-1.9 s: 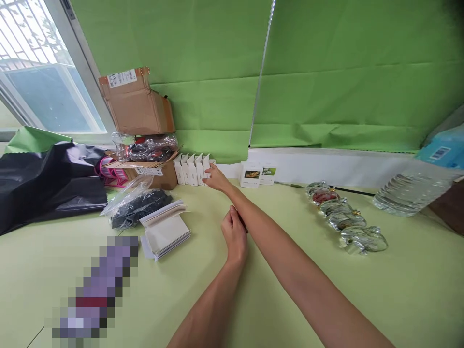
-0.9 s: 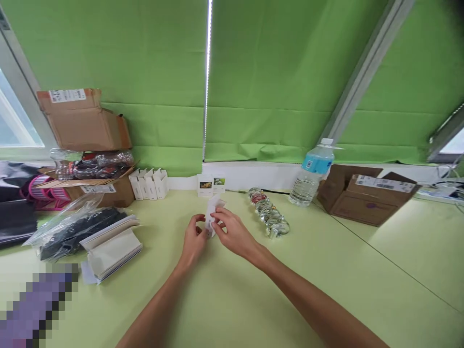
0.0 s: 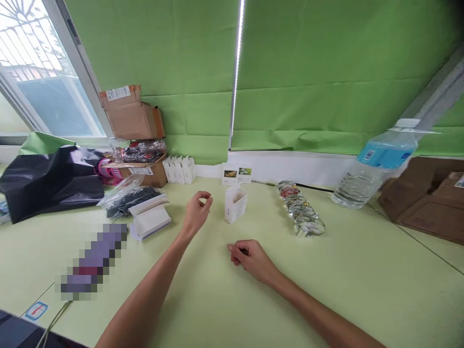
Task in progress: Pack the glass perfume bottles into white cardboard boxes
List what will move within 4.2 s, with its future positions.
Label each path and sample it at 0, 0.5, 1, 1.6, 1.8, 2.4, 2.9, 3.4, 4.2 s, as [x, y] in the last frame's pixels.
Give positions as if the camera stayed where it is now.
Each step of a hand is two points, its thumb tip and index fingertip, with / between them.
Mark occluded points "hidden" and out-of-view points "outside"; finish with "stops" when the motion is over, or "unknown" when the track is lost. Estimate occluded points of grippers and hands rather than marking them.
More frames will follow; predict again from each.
white folded cardboard insert: [149, 204] [152, 203] [151, 191] [235, 223] [235, 223] [236, 228] [242, 233] [243, 228] [267, 198]
left hand: [211, 198]/[211, 197] [147, 215]/[147, 211] [145, 202]/[143, 196] [226, 220]/[230, 219] [222, 220]/[230, 222] [237, 245]/[235, 222] [243, 252]/[234, 220] [240, 251]/[234, 220] [237, 213]/[232, 197]
right hand: [229, 246]/[233, 263] [230, 246]/[234, 263] [230, 247]/[233, 263] [241, 248]/[235, 232] [247, 235]/[239, 229] [247, 238]/[240, 220] [253, 239]/[239, 226] [245, 240]/[236, 238] [274, 210]/[268, 206]

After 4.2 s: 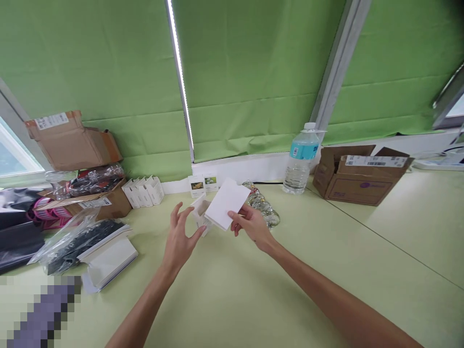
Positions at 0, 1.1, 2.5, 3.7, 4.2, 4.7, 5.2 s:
small white printed cardboard box: [201, 214] [219, 233] [223, 231] [222, 231] [219, 230] [217, 223] [216, 221]
white folded cardboard insert: [227, 204] [224, 205] [220, 209] [217, 217] [218, 219] [216, 215] hidden
left hand: [202, 226]/[195, 210] [216, 232]/[210, 220] [213, 231]/[210, 220] [213, 230]/[208, 220] [212, 230]/[208, 213] [209, 227]/[204, 213] [209, 228]/[196, 210]
right hand: [231, 214]/[228, 211] [229, 217]/[227, 209] [227, 213]/[230, 210] [233, 214]/[222, 211] [234, 229]/[226, 230] [258, 200]/[250, 200] [280, 233]/[270, 228]

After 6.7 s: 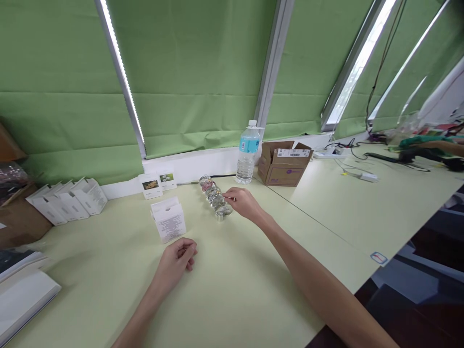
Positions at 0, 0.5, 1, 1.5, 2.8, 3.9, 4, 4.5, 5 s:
glass perfume bottle: [224, 210] [224, 209] [224, 211] [224, 210] [212, 223] [202, 235] stops
left hand: [197, 245]/[196, 250] [197, 245]/[197, 250] [196, 246]/[197, 250] [197, 245]/[197, 250] [196, 246]/[194, 242] [198, 244]/[198, 238] stops
right hand: [227, 198]/[221, 198] [226, 198]/[221, 198] [226, 198]/[221, 199] [225, 198]/[221, 200] [218, 225]/[217, 218] [217, 232]/[203, 220] [216, 235]/[200, 223] [215, 239]/[199, 226] [215, 240]/[198, 228]

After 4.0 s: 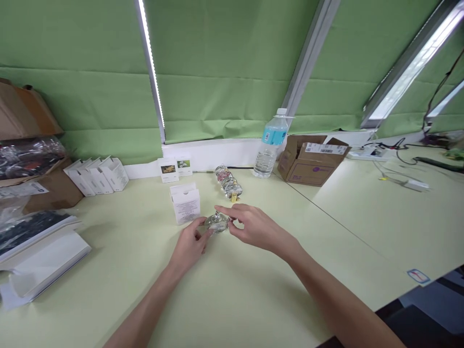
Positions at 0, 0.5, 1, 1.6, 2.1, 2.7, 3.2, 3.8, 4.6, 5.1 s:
glass perfume bottle: [218, 222] [215, 224] [215, 224] [216, 224] [214, 226] [214, 225] [215, 225] [216, 220] [179, 190] [186, 195]
left hand: [213, 230]/[212, 224] [212, 232]/[211, 225] [211, 232]/[211, 225] [211, 232]/[211, 226] [211, 231]/[212, 226] [211, 232]/[211, 226] [184, 215]/[180, 205] [178, 212]/[183, 208] [178, 210]/[182, 207] [179, 208]/[176, 196]
right hand: [233, 224]/[217, 210] [231, 228]/[215, 214] [231, 229]/[214, 215] [228, 216]/[223, 210] [218, 219]/[210, 208] [219, 220]/[212, 206] [217, 229]/[225, 228] [220, 224]/[227, 221] [183, 194]/[194, 193] [190, 198]/[189, 195]

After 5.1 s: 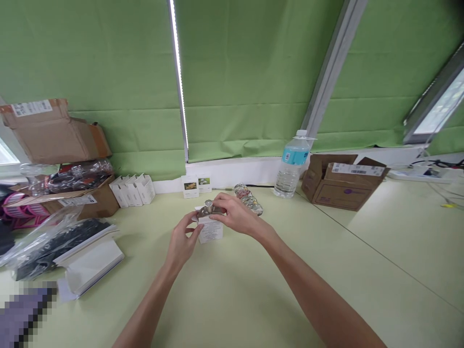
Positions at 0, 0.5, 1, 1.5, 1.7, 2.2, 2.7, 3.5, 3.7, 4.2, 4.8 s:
glass perfume bottle: [209, 213] [210, 216] [209, 220] [207, 219] [206, 222] [211, 219] [214, 220] hidden hidden hidden hidden
left hand: [202, 225]/[200, 213] [204, 227]/[201, 211] [205, 228]/[203, 212] [206, 229]/[203, 212] [207, 230]/[205, 212] [206, 230]/[199, 216] [207, 229]/[210, 219] [203, 216]/[207, 210] [202, 218]/[208, 212] [206, 223]/[211, 215] [205, 228]/[209, 216]
right hand: [213, 217]/[212, 213] [209, 222]/[215, 223] [209, 211]/[222, 225] [209, 218]/[219, 231] [215, 220]/[220, 231] [219, 212]/[230, 225] [225, 223]/[224, 227] [222, 214]/[220, 220] [222, 214]/[219, 220] [220, 217]/[219, 218] [216, 228]/[217, 209]

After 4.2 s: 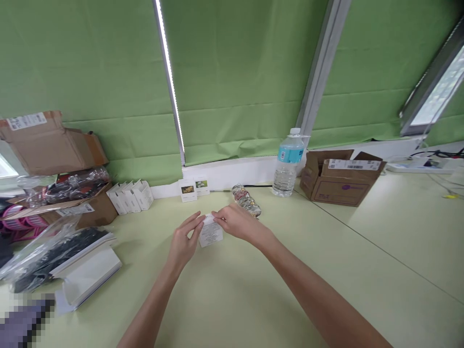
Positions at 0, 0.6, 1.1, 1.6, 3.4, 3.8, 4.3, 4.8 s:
small white printed cardboard box: [210, 231] [207, 229] [208, 226] [207, 229] [202, 190] stops
left hand: [202, 227]/[207, 218] [202, 232]/[205, 220] [198, 232]/[203, 227] [205, 236]/[202, 223] [191, 225]/[194, 227] [189, 224]/[192, 223] [143, 205]/[140, 194] [138, 201]/[137, 196]
right hand: [216, 220]/[215, 221] [213, 231]/[213, 212] [203, 247]/[211, 219] [214, 237]/[209, 227] [209, 202]/[212, 196] [198, 238]/[199, 243] stops

